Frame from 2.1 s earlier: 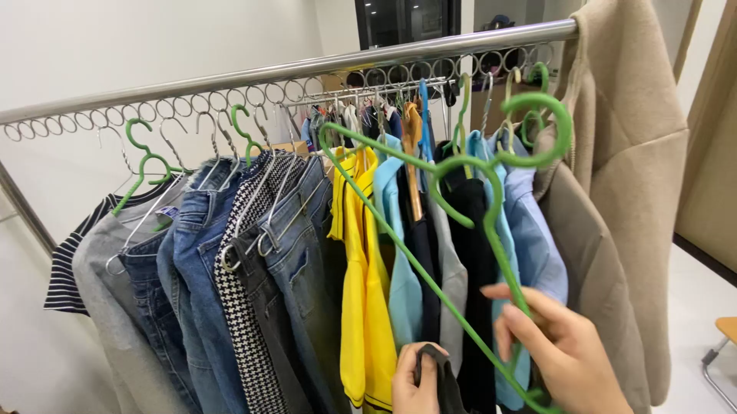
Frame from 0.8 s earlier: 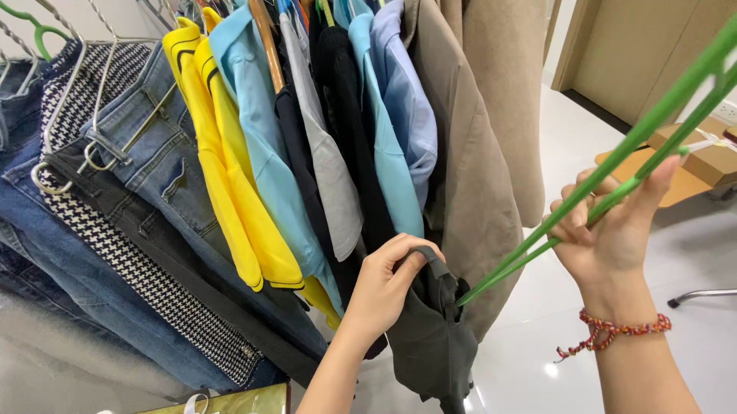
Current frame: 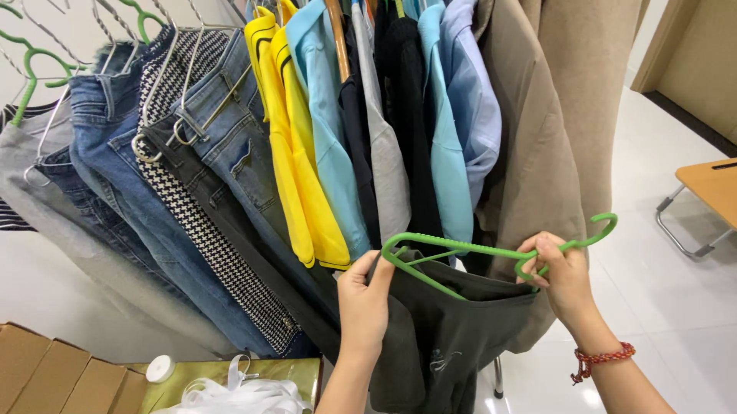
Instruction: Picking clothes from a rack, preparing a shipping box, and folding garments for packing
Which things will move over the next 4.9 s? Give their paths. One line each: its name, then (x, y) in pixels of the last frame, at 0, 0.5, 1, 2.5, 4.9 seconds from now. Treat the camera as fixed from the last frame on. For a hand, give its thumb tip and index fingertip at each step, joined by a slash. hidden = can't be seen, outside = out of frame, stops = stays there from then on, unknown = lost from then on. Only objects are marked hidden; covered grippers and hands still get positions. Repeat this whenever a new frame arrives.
green plastic hanger: (501, 262) (472, 257) (509, 250) (457, 247) (339, 171)
dark gray T-shirt: (449, 339) (425, 333) (439, 319) (475, 337) (370, 282)
left hand: (391, 253)/(399, 266) (381, 248)/(400, 246) (347, 247)/(367, 242) (378, 265)/(381, 259) (284, 237)/(276, 216)
right hand: (536, 240)/(521, 255) (503, 243)/(495, 257) (541, 232)/(540, 240) (636, 331)/(646, 329) (444, 256)/(412, 257)

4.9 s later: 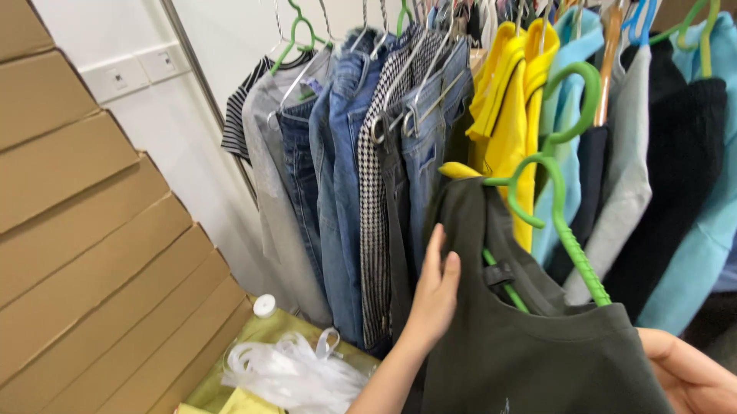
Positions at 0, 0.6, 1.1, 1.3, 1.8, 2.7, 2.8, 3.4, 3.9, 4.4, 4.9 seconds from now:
green plastic hanger: (541, 213) (488, 88) (490, 8) (491, 25) (489, 37) hidden hidden hidden hidden hidden hidden
dark gray T-shirt: (524, 339) (477, 242) (458, 191) (457, 185) (474, 184) (439, 254) (439, 254) hidden hidden hidden hidden
left hand: (453, 254)/(440, 227) (440, 248)/(447, 233) (455, 259)/(437, 218) (464, 268)/(437, 225) (457, 296)/(441, 257) outside outside outside unknown
right hand: (659, 365)/(601, 342) (488, 194)/(488, 166) (466, 100)/(471, 80) (465, 104)/(473, 90) (472, 169)/(489, 154) outside outside outside outside outside outside

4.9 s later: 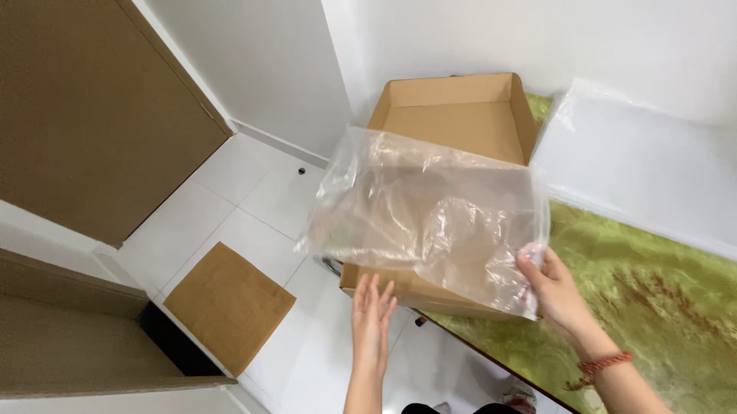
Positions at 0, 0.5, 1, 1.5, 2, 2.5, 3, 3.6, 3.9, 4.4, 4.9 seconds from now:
clear plastic bag: (432, 219) (499, 265) (508, 265) (473, 294) (467, 299) (473, 311) (468, 311) (463, 284) (467, 283) (473, 289) (479, 305)
left hand: (373, 287)/(368, 276) (350, 287)/(353, 283) (368, 274)/(377, 275) (312, 329)/(330, 320) (348, 318)/(351, 318) (342, 292)/(334, 284) (345, 260)/(344, 258) (324, 232)/(332, 234) (332, 233)/(328, 226) (358, 303)/(349, 295) (363, 316)/(370, 322)
right hand: (519, 259)/(513, 255) (603, 316)/(597, 312) (626, 309)/(616, 305) (616, 320)/(601, 335) (593, 299)/(586, 303) (585, 279)/(583, 270) (560, 230)/(553, 236) (570, 215)/(564, 223) (575, 214)/(573, 218) (607, 281)/(602, 294) (632, 363)/(609, 378)

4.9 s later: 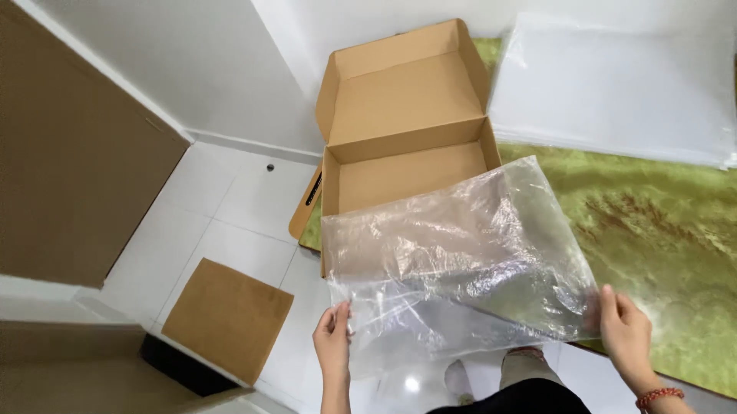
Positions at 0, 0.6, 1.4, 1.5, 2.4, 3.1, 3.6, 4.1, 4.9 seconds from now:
clear plastic bag: (458, 267) (589, 198) (612, 99) (608, 100) (595, 87) stops
brown cardboard mailer box: (407, 140) (407, 140) (407, 140) (407, 140) (407, 140) (405, 148) (405, 147) (411, 158) (408, 190)
left hand: (342, 305)/(351, 310) (460, 134)/(461, 123) (562, 145)/(554, 141) (574, 157)/(561, 157) (550, 155)/(553, 154) (323, 253)/(320, 247) (321, 256)/(318, 242) (325, 246)/(320, 237) (305, 243)/(271, 208)
right hand: (604, 289)/(587, 307) outside outside/(736, 147) outside/(733, 144) (649, 150)/(654, 135) (465, 71)/(481, 78) (483, 86)/(485, 93) (492, 138)/(492, 146) (528, 205)/(565, 147)

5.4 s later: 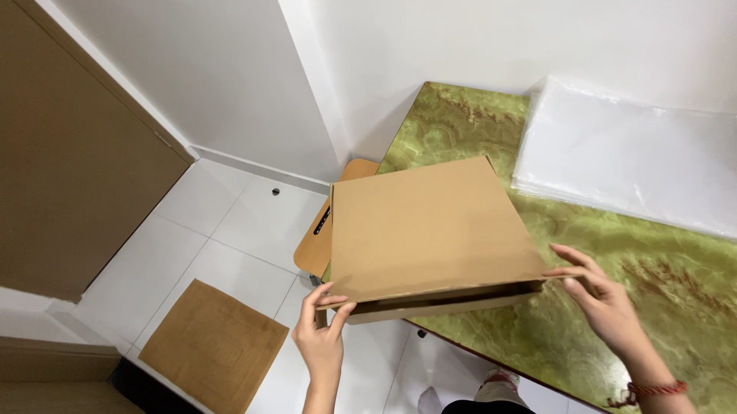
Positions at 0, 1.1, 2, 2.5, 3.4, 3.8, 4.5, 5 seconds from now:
brown cardboard mailer box: (428, 239) (465, 220) (462, 202) (450, 202) (440, 201) (439, 202) (471, 244) (577, 77)
left hand: (351, 301)/(334, 286) (294, 271)/(319, 232) (279, 219)/(305, 201) (298, 215)/(306, 200) (324, 225)/(299, 207) (323, 227)/(291, 203) (357, 259)/(333, 255) (471, 154)/(433, 110)
right hand: (562, 280)/(546, 275) (606, 207)/(570, 195) (629, 137)/(586, 116) (602, 142)/(578, 135) (434, 164)/(443, 122) (437, 173)/(443, 155) (596, 243)/(634, 220) outside

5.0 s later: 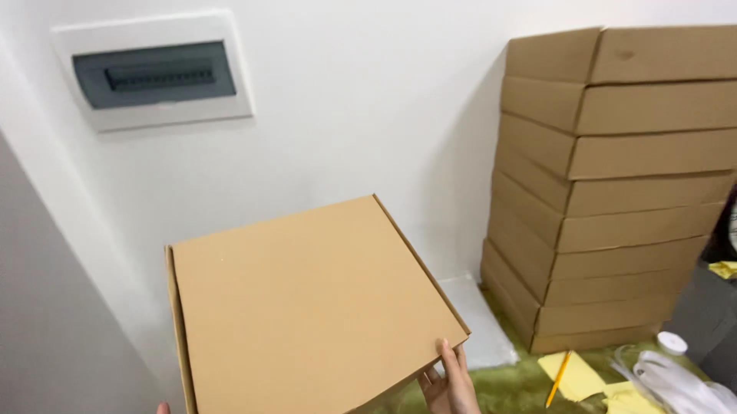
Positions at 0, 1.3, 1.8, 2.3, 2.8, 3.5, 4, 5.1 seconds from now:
brown cardboard mailer box: (311, 310) outside outside outside (679, 9) (679, 9) hidden hidden
left hand: (251, 395)/(218, 361) outside (658, 54)/(691, 5) (594, 90)/(619, 41) (602, 98)/(621, 44) (591, 223)/(577, 187) (634, 330)/(615, 309) (507, 387)/(493, 375)
right hand: (443, 345)/(449, 333) outside outside (722, 49)/outside (684, 74)/(712, 31) (603, 205)/(628, 169) (586, 279)/(621, 263) (596, 337)/(599, 344)

